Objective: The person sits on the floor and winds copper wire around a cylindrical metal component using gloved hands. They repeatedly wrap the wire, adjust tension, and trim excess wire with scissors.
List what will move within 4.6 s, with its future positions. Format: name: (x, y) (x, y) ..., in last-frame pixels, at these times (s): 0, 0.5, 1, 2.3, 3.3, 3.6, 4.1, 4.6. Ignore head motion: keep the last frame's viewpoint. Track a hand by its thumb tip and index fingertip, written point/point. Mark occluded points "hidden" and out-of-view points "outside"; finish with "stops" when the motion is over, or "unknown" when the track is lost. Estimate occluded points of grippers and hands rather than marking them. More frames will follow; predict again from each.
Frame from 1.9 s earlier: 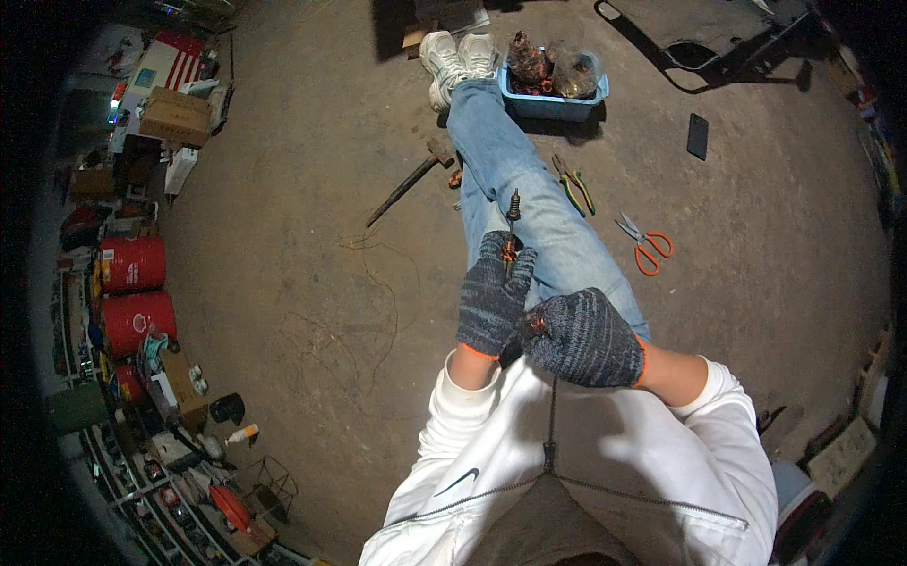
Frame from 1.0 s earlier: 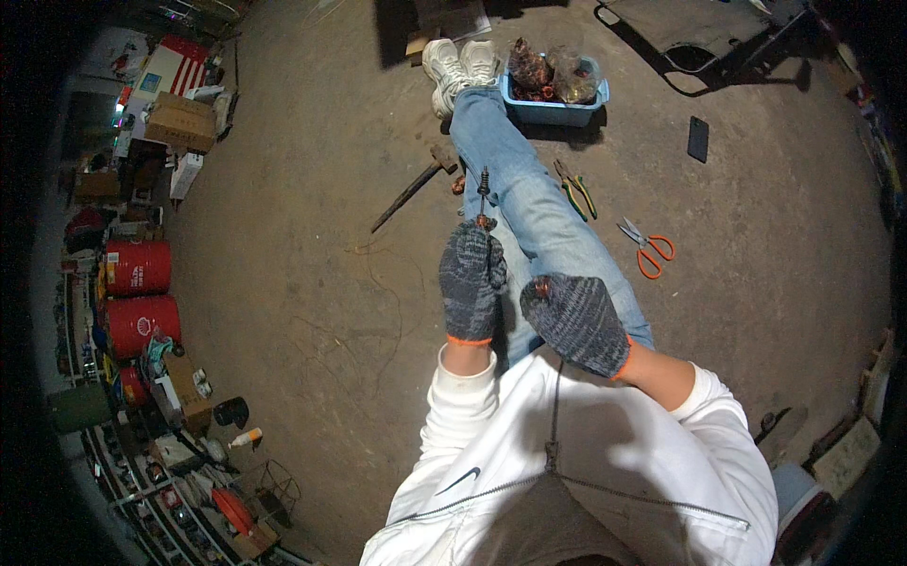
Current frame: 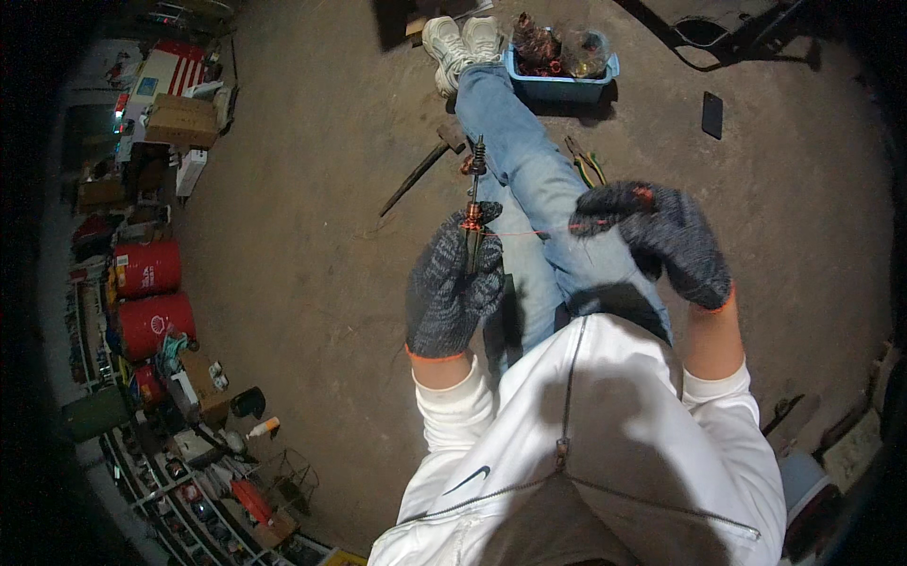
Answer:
small motor rotor with worm shaft: (472, 222) (476, 247) (502, 288) (496, 256) (483, 231) (512, 259) (518, 282) (419, 248)
coil of thin copper wire: (641, 195) (530, 240) (540, 264) (541, 270) (590, 241) (642, 206) (636, 222) (668, 192)
left hand: (470, 239)/(483, 221) (481, 270)/(480, 241) (513, 325)/(502, 285) (518, 288)/(504, 260) (477, 236)/(499, 218) (523, 284)/(525, 255) (523, 311)/(527, 284) (444, 260)/(449, 245)
right hand: (618, 231)/(596, 210) (522, 306)/(507, 278) (544, 353)/(510, 310) (512, 305)/(516, 302) (565, 285)/(552, 278) (609, 257)/(615, 258) (612, 275)/(624, 271) (654, 229)/(646, 220)

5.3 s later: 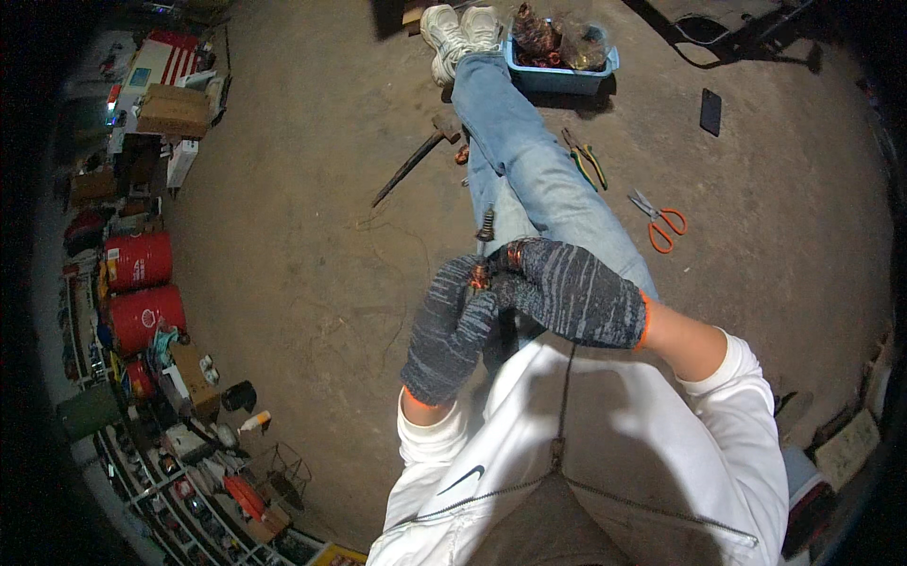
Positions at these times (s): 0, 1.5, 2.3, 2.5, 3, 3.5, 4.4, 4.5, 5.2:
small motor rotor with worm shaft: (479, 277) (423, 228) (448, 220) (454, 225) (488, 228) (518, 219) (526, 211) (506, 201) (496, 223)
coil of thin copper wire: (514, 253) (526, 315) (628, 181) (532, 223) (535, 253) (540, 271) (558, 294) (544, 335) (667, 214)
left hand: (491, 297)/(486, 269) (414, 229)/(437, 212) (456, 231)/(465, 213) (461, 235)/(471, 218) (499, 242)/(507, 224) (531, 262)/(528, 223) (525, 238)/(527, 217) (509, 222)/(512, 210) (523, 241)/(524, 224)
right hand: (506, 305)/(495, 277) (532, 333)/(524, 323) (587, 226)/(577, 201) (515, 256)/(506, 229) (540, 289)/(531, 276) (533, 320)/(524, 303) (568, 310)/(547, 300) (558, 321)/(540, 307) (639, 245)/(650, 249)

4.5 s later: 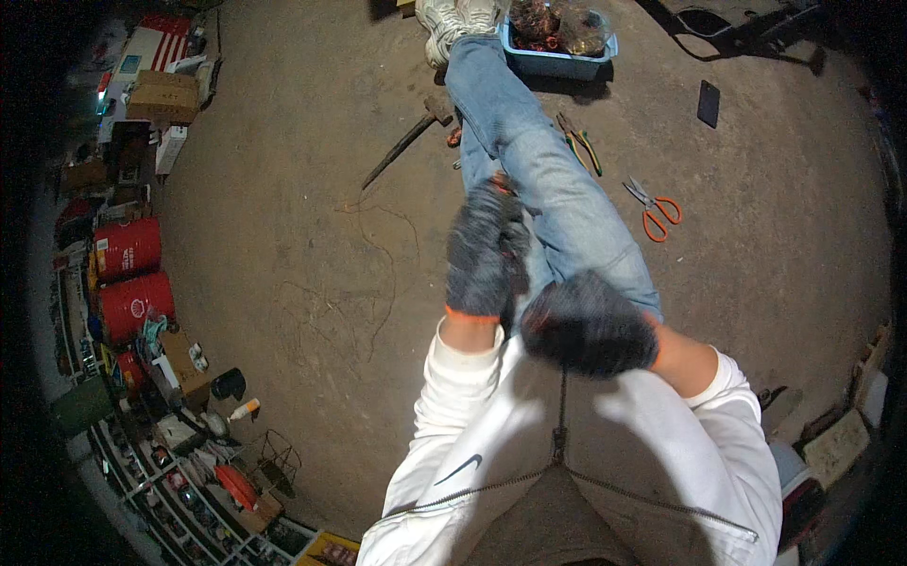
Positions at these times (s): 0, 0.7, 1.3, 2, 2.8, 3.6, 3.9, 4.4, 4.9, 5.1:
small motor rotor with worm shaft: (500, 184) (491, 206) (467, 197) (497, 212) (476, 193) (491, 222) (531, 240) (480, 211) (459, 208) (492, 215)
coil of thin copper wire: (539, 323) (669, 202) (703, 148) (521, 223) (498, 291) (625, 212) (668, 181) (668, 217) (711, 156) (561, 210)
left hand: (503, 206)/(506, 193) (519, 225)/(519, 208) (465, 211)/(471, 193) (495, 227)/(496, 204) (476, 202)/(490, 192) (498, 228)/(519, 207) (550, 281)/(540, 228) (494, 229)/(480, 195) (463, 225)/(461, 197) (489, 236)/(487, 202)
right hand: (553, 309)/(535, 294) (639, 233)/(650, 238) (678, 176)/(671, 147) (527, 255)/(530, 243) (517, 312)/(515, 299) (608, 240)/(619, 269) (699, 205)/(683, 226) (634, 266)/(630, 252) (655, 176)/(643, 130) (542, 249)/(530, 215)

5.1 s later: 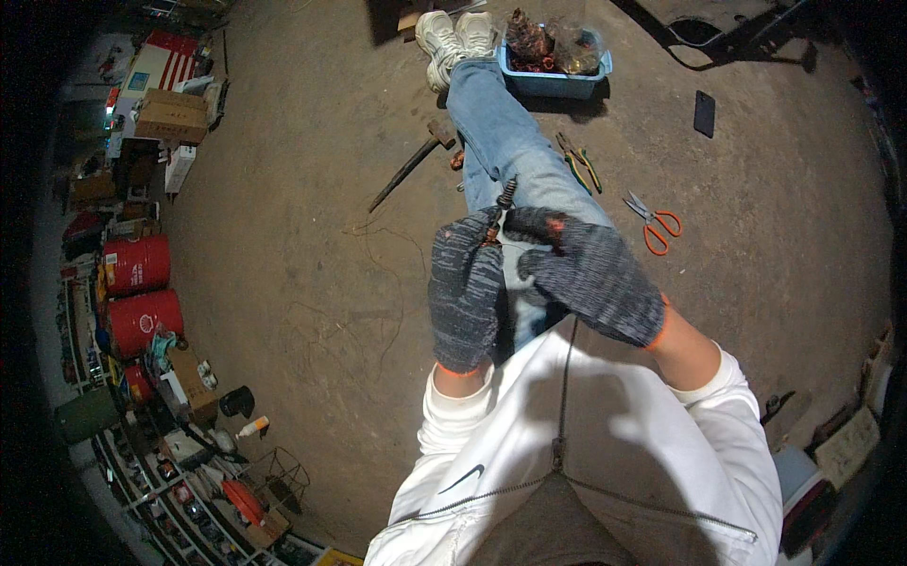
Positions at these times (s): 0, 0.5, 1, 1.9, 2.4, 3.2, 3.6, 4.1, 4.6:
small motor rotor with worm shaft: (492, 235) (519, 251) (503, 244) (460, 242) (499, 241) (506, 239) (493, 234) (510, 248) (523, 258)
coil of thin copper wire: (556, 228) (549, 248) (548, 247) (576, 247) (595, 199) (606, 197) (598, 197) (538, 233) (566, 234)
left hand: (490, 254)/(487, 223) (526, 268)/(512, 224) (500, 255)/(470, 206) (450, 247)/(461, 210) (524, 276)/(506, 213) (509, 261)/(501, 231) (493, 261)/(481, 233) (518, 272)/(510, 251) (540, 284)/(519, 239)
right hand: (538, 265)/(527, 234) (548, 286)/(528, 270) (548, 281)/(519, 261) (565, 287)/(550, 278) (577, 251)/(586, 246) (577, 272)/(580, 233) (572, 227)/(559, 177) (540, 270)/(539, 257) (539, 298)/(531, 276)

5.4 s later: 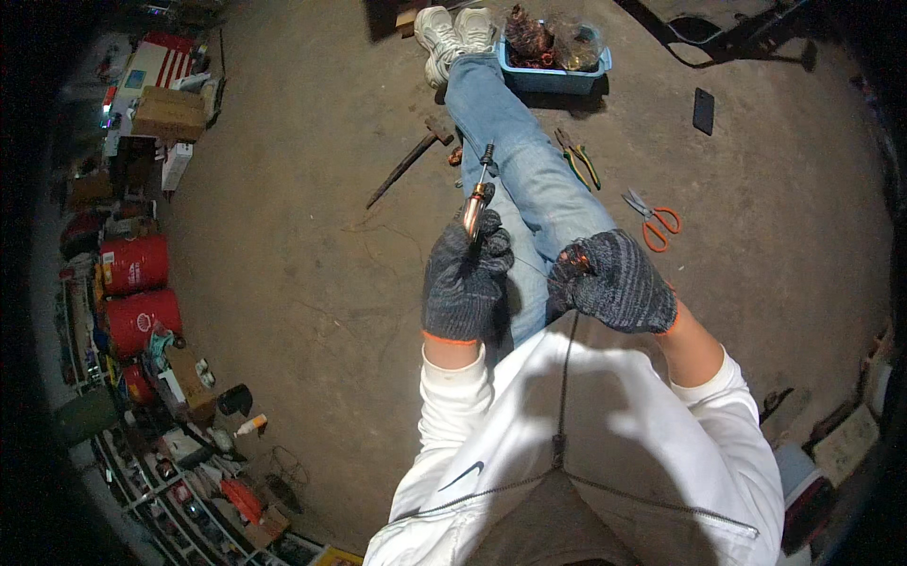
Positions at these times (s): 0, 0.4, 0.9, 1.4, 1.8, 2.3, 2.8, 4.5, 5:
small motor rotor with worm shaft: (475, 207) (484, 224) (495, 225) (532, 249) (529, 242) (523, 235) (528, 259) (521, 246) (439, 228)
coil of thin copper wire: (578, 259) (665, 172) (558, 195) (556, 221) (554, 242) (567, 238) (553, 266) (556, 260) (540, 296)
left hand: (464, 229)/(485, 204) (487, 246)/(492, 218) (490, 244)/(490, 218) (539, 275)/(534, 241) (531, 259)/(530, 234) (547, 281)/(538, 239) (551, 284)/(541, 244) (520, 260)/(526, 225) (431, 218)/(452, 200)
right hand: (560, 289)/(561, 282) (641, 191)/(629, 193) (535, 229)/(522, 189) (542, 261)/(559, 247) (547, 264)/(556, 249) (545, 273)/(537, 260) (550, 305)/(536, 296) (541, 296)/(540, 293) (539, 324)/(537, 317)

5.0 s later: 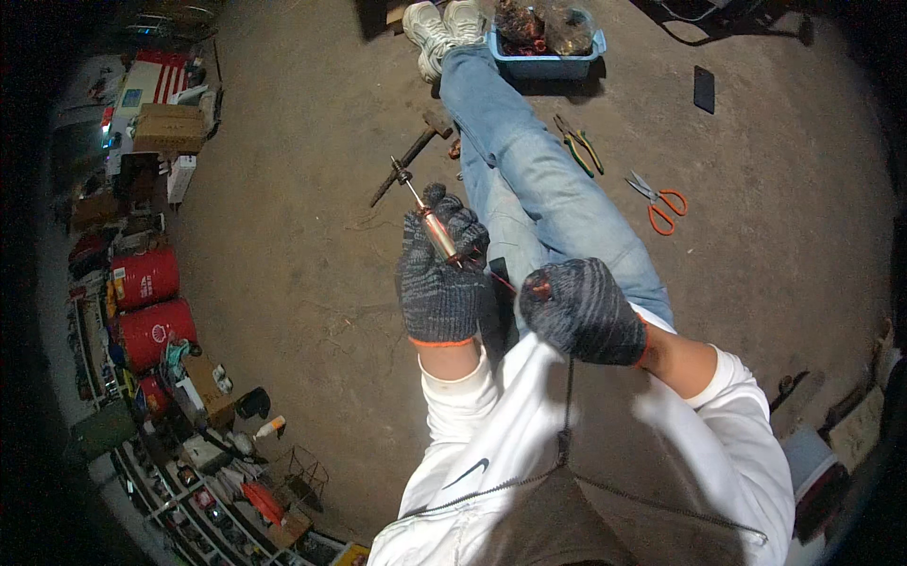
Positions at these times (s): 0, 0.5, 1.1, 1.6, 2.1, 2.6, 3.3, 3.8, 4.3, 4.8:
small motor rotor with worm shaft: (432, 225) (441, 225) (444, 242) (458, 243) (442, 240) (446, 239) (444, 241) (458, 241) (477, 246) (477, 248)
coil of thin copper wire: (539, 287) (596, 227) (526, 250) (522, 267) (526, 246) (528, 271) (518, 273) (525, 263) (521, 278) (550, 233)
left hand: (423, 216)/(443, 195) (417, 219)/(443, 188) (424, 243)/(452, 219) (426, 224)/(467, 219) (434, 231)/(442, 217) (403, 227)/(437, 209) (405, 224)/(441, 214) (418, 217)/(470, 215) (478, 226)/(494, 227) (447, 221)/(483, 222)
right hand: (539, 316)/(537, 310) (579, 259)/(571, 248) (526, 298)/(513, 287) (524, 321)/(512, 307) (513, 288)/(510, 274) (508, 307)/(503, 291) (517, 304)/(511, 287) (519, 303)/(510, 282) (526, 326)/(505, 314) (533, 307)/(526, 291)

